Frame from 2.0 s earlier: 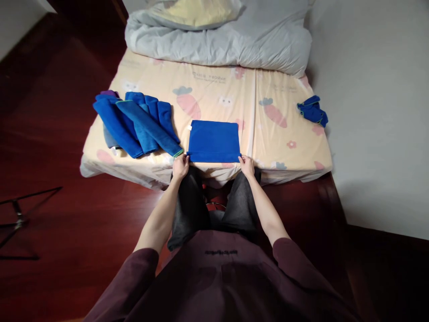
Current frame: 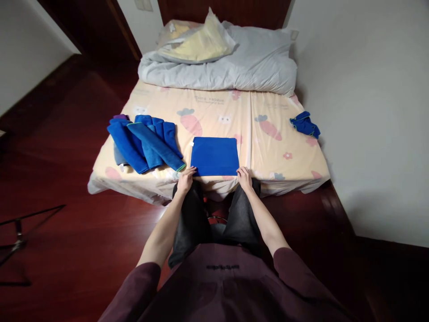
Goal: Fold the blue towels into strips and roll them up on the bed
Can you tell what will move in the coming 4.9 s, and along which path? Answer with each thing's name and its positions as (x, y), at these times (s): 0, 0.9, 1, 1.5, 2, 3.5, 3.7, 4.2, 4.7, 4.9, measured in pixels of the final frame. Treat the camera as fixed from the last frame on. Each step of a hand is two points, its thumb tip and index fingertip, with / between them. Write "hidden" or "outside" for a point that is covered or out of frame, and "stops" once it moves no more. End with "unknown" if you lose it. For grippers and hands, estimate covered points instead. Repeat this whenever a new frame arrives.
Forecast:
left hand: (192, 173)/(198, 173) (194, 176)/(199, 169) (193, 176)/(199, 169) (191, 174)/(195, 168) (190, 171)/(191, 167) (192, 170)/(193, 169) (192, 171)/(192, 169) (193, 174)/(199, 172) (198, 179)/(199, 169) (195, 179)/(199, 169)
right hand: (239, 173)/(234, 172) (239, 174)/(231, 169) (239, 174)/(232, 169) (240, 172)/(235, 168) (238, 169)/(237, 168) (236, 169)/(236, 169) (237, 169)/(237, 168) (235, 171)/(232, 170) (230, 177)/(229, 169) (233, 176)/(230, 169)

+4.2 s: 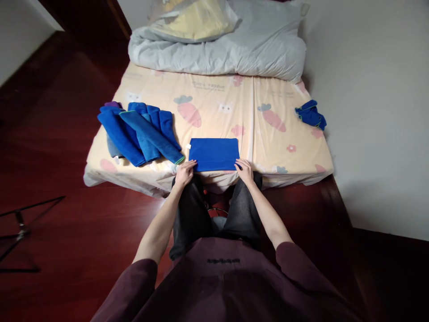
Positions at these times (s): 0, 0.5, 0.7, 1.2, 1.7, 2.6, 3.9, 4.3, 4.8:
left hand: (193, 167)/(199, 164) (198, 172)/(199, 162) (195, 172)/(199, 162) (191, 172)/(198, 161) (189, 166)/(191, 160) (188, 162)/(188, 158) (189, 165)/(196, 164) (193, 165)/(196, 160) (195, 170)/(196, 158)

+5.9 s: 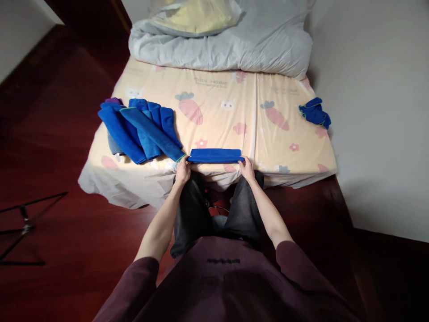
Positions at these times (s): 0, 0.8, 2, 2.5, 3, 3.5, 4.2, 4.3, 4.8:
blue towel with white tag: (215, 157) (216, 160) (215, 161) (213, 158) (215, 152) (201, 128) (185, 127) stops
left hand: (189, 162)/(191, 156) (189, 157)/(191, 153) (200, 169)/(198, 163) (211, 157)/(207, 161) (208, 141)/(205, 141) (203, 124)/(199, 117) (187, 121)/(185, 115) stops
right hand: (239, 161)/(238, 157) (240, 159)/(240, 157) (236, 157)/(235, 151) (225, 163)/(224, 154) (225, 163)/(227, 151) (194, 143)/(199, 130) (180, 142)/(187, 133) (180, 142)/(186, 132) (179, 141)/(186, 129)

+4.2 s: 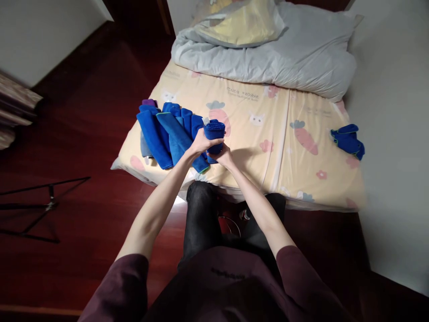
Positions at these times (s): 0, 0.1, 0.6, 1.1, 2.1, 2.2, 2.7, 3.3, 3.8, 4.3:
blue towel with green trim: (348, 141) (348, 141) (348, 141) (348, 141) (348, 141) (348, 141) (348, 141) (307, 183) (325, 199) (306, 212)
left hand: (225, 140)/(222, 133) (224, 140)/(221, 133) (223, 140)/(220, 133) (217, 146)/(203, 117) (278, 182)/(278, 181) (279, 182)/(279, 181) (276, 180)/(277, 180) (274, 180)/(275, 179) (279, 204)/(287, 200) (269, 224)/(274, 224)
right hand: (208, 154)/(215, 146) (208, 154)/(215, 145) (207, 154)/(215, 142) (208, 156)/(220, 134) (302, 177)/(304, 172) (307, 177)/(308, 173) (325, 150)/(329, 146) (295, 203)/(291, 201) (322, 226)/(316, 223) (296, 253)/(292, 250)

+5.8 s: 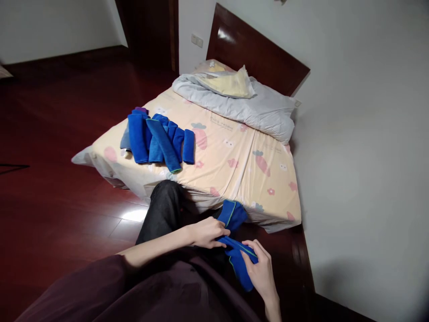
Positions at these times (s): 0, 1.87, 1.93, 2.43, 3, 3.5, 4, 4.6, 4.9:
blue towel with green trim: (235, 240) (207, 213) (209, 215) (225, 197) (251, 175) (246, 188) (257, 142) (240, 164) (239, 167)
left hand: (226, 247)/(223, 242) (129, 155)/(142, 157) (127, 154)/(141, 155) (175, 128)/(176, 131) (187, 141)/(187, 140) (205, 136)/(204, 136) (223, 103)/(224, 104) (200, 164)/(205, 164) (199, 171)/(200, 173)
right hand: (244, 248)/(241, 245) (271, 249)/(281, 249) (275, 255)/(283, 252) (304, 204)/(308, 208) (324, 203)/(322, 203) (327, 193)/(330, 192) (319, 158)/(317, 156) (275, 192)/(272, 191) (269, 201)/(266, 200)

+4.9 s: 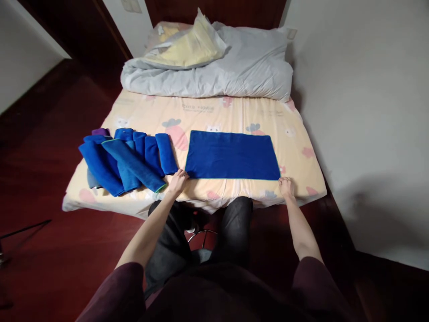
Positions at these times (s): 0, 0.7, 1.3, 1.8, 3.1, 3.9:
blue towel with green trim: (232, 156) (230, 164) (227, 163) stops
left hand: (187, 179)/(191, 180) (190, 182)/(192, 182) (203, 177)/(203, 167) (203, 176)/(203, 167) (228, 171)/(233, 164) (252, 170)/(254, 163)
right hand: (280, 182)/(277, 182) (275, 187)/(274, 186) (208, 173)/(204, 166) (251, 170)/(248, 165) (272, 174)/(271, 167) (272, 174)/(271, 167)

